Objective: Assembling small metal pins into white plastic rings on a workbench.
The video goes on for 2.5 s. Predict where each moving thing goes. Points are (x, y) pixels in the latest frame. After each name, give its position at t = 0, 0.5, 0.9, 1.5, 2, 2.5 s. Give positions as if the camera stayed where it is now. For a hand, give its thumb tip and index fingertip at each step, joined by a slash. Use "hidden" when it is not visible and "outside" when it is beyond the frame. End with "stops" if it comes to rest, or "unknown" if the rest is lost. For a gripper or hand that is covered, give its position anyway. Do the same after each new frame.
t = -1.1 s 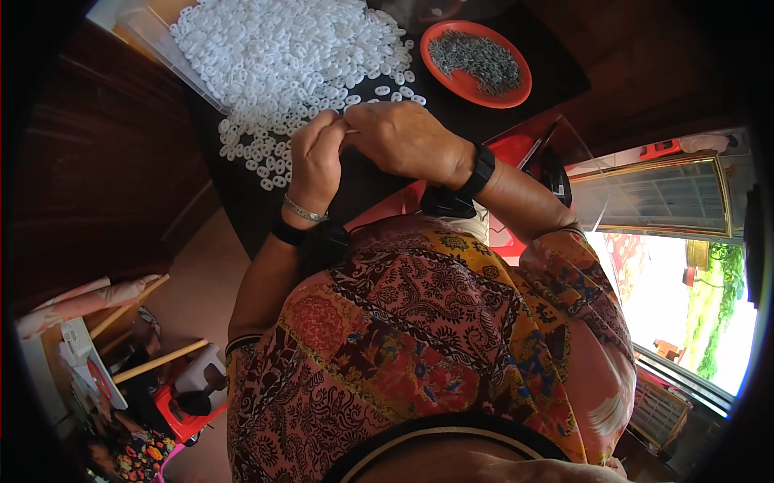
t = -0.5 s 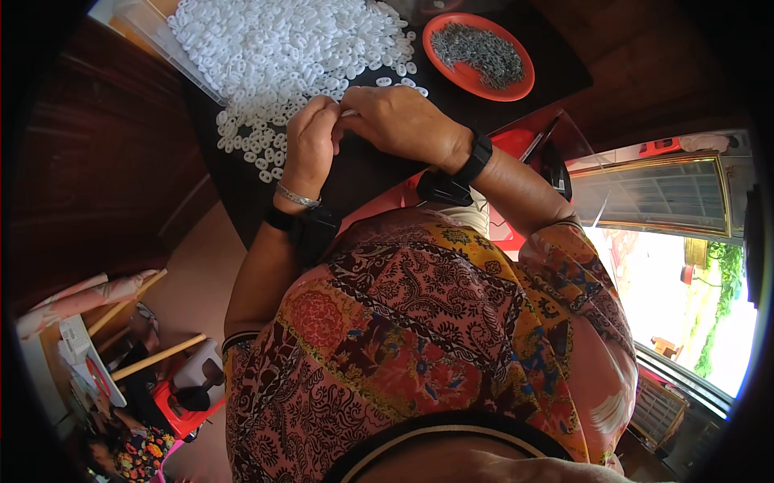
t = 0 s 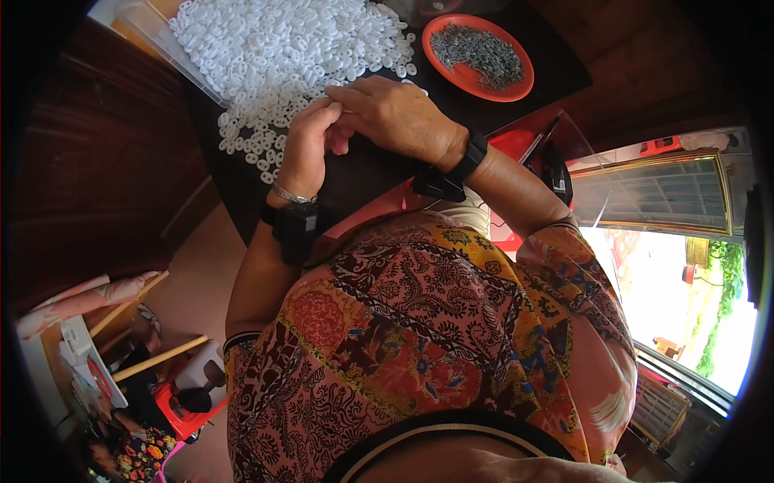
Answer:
white plastic ring: (349, 114) (350, 113) (352, 114) (346, 113) (356, 113) (366, 114)
left hand: (333, 104)/(351, 116) (341, 110)/(347, 122) (340, 109)/(346, 124) (342, 115)/(344, 122) (347, 118)/(347, 127) (352, 110)/(350, 120)
right hand: (346, 120)/(332, 91) (347, 128)/(359, 104) (345, 130)/(359, 110) (354, 131)/(362, 116) (361, 134)/(364, 123) (370, 118)/(379, 108)

